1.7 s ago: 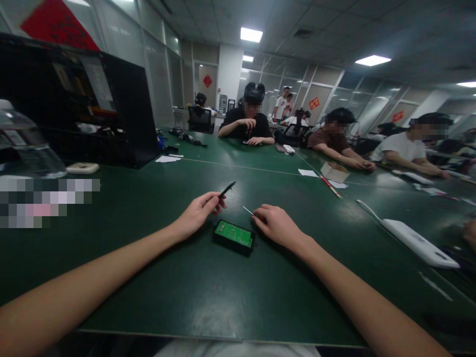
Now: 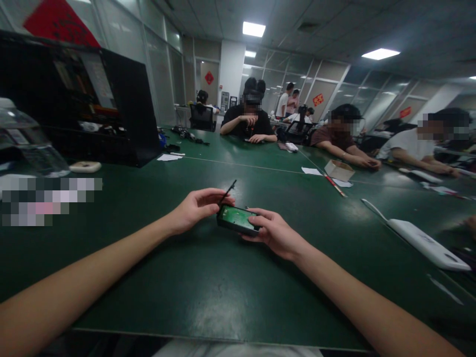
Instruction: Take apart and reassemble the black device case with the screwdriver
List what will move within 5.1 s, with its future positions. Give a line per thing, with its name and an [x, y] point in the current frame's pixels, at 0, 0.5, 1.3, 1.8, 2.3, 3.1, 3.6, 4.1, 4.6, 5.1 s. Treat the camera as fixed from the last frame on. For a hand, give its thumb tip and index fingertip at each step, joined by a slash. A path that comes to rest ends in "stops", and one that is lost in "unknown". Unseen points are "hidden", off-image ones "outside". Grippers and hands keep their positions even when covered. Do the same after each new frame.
black device case with green circuit board: [239, 220] [235, 228] [235, 229] [238, 221] [234, 218] [229, 222] [230, 220] [234, 216] [233, 217] [223, 206]
black case cover: [227, 192] [236, 219] [238, 219] [239, 212] [238, 213] [234, 217] [234, 215] [236, 212] [236, 213] [226, 201]
orange and black screwdriver: [271, 225] [271, 225] [271, 225] [271, 225] [271, 225] [271, 225] [271, 225] [271, 225] [271, 225] [264, 219]
left hand: [219, 207]/[228, 194] [231, 228]/[237, 208] [233, 229]/[239, 208] [230, 212]/[235, 196] [226, 200]/[231, 195] [236, 217]/[233, 195] [243, 225]/[245, 224] [247, 236]/[250, 229] [246, 239]/[248, 225] [234, 211]/[235, 209]
right hand: [247, 218]/[244, 209] [244, 216]/[240, 212] [245, 214]/[241, 211] [252, 208]/[244, 206] [245, 219]/[240, 205] [234, 236]/[231, 223] [233, 238]/[226, 223] [234, 233]/[228, 224] [242, 222]/[228, 225] [262, 225]/[264, 215]

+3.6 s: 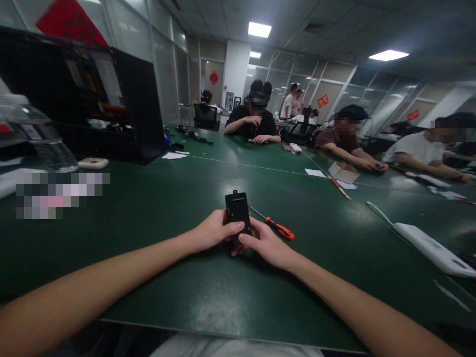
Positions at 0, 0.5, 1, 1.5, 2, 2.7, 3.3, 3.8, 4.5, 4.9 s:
black device case with green circuit board: [236, 218] [239, 215] [239, 215] [229, 204] [226, 201] [225, 201] [226, 202] [227, 203] [228, 205] [231, 210]
black case cover: [238, 214] [240, 211] [239, 212] [230, 200] [229, 198] [228, 198] [229, 199] [230, 201] [232, 202] [232, 206]
orange and black screwdriver: [275, 225] [275, 225] [275, 225] [267, 219] [271, 199] [261, 194] [265, 190] [262, 198] [267, 192] [274, 196]
left hand: [246, 224]/[249, 223] [251, 234]/[253, 228] [249, 238]/[251, 225] [238, 210]/[238, 209] [236, 209]/[232, 207] [235, 209]/[231, 206] [236, 210]/[231, 207] [237, 211]/[233, 207] [241, 213]/[234, 212] [236, 209]/[235, 217]
right hand: [236, 236]/[230, 222] [238, 232]/[232, 223] [246, 221]/[231, 224] [265, 225]/[267, 215] [269, 199]/[270, 196] [263, 190]/[258, 191] [265, 185]/[262, 181] [267, 202]/[252, 190] [268, 200]/[256, 191] [268, 205]/[262, 199]

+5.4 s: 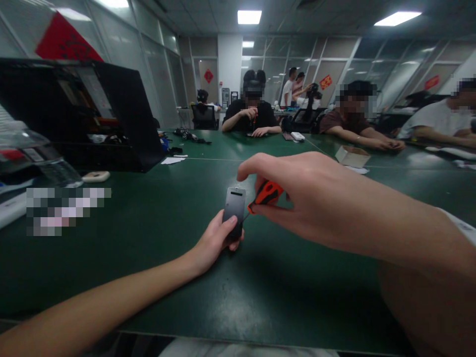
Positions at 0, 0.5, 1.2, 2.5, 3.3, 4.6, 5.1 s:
black device case with green circuit board: [233, 215] [230, 214] [232, 214] [232, 215] [233, 215] [222, 207] [230, 209]
black case cover: [234, 211] [231, 210] [235, 211] [234, 213] [235, 213] [222, 204] [230, 206]
orange and black screwdriver: [260, 198] [264, 198] [266, 181] [254, 182] [248, 183] [264, 212] [265, 211]
left hand: [236, 216]/[238, 224] [235, 213]/[235, 221] [237, 215]/[238, 221] [237, 214]/[238, 222] [238, 214]/[239, 222] [225, 207]/[233, 206] [239, 216]/[242, 207]
right hand: [255, 205]/[242, 186] [260, 200]/[255, 189] [265, 185]/[258, 172] [257, 183]/[247, 174] [250, 187]/[232, 175] [257, 216]/[263, 219] [241, 227]/[264, 226]

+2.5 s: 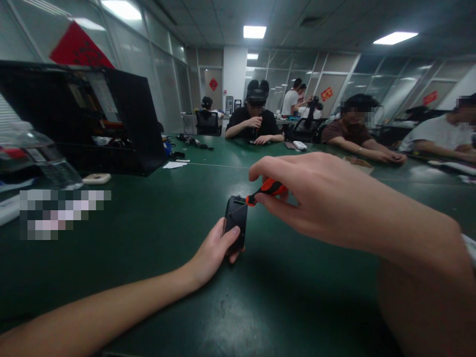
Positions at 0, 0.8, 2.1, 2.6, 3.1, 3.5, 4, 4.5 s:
black device case with green circuit board: [234, 225] [235, 225] [224, 216] [232, 218] [238, 250] stops
black case cover: [237, 223] [237, 223] [223, 213] [233, 215] [238, 245] [238, 247] [240, 250] [239, 246]
orange and black screwdriver: [260, 193] [254, 195] [268, 224] [269, 223] [261, 227] [258, 233] [258, 233] [265, 232]
left hand: [239, 225]/[240, 232] [240, 225]/[241, 232] [227, 216]/[235, 215] [242, 227]/[244, 216] [245, 255]/[249, 225] [249, 268]/[255, 239] [251, 267]/[253, 240] [250, 261]/[248, 235]
right hand: [264, 195]/[253, 184] [256, 199]/[238, 186] [260, 227]/[266, 231] [244, 239]/[267, 238] [248, 241]/[259, 245] [248, 243]/[256, 248] [247, 245]/[259, 248] [254, 236]/[269, 243]

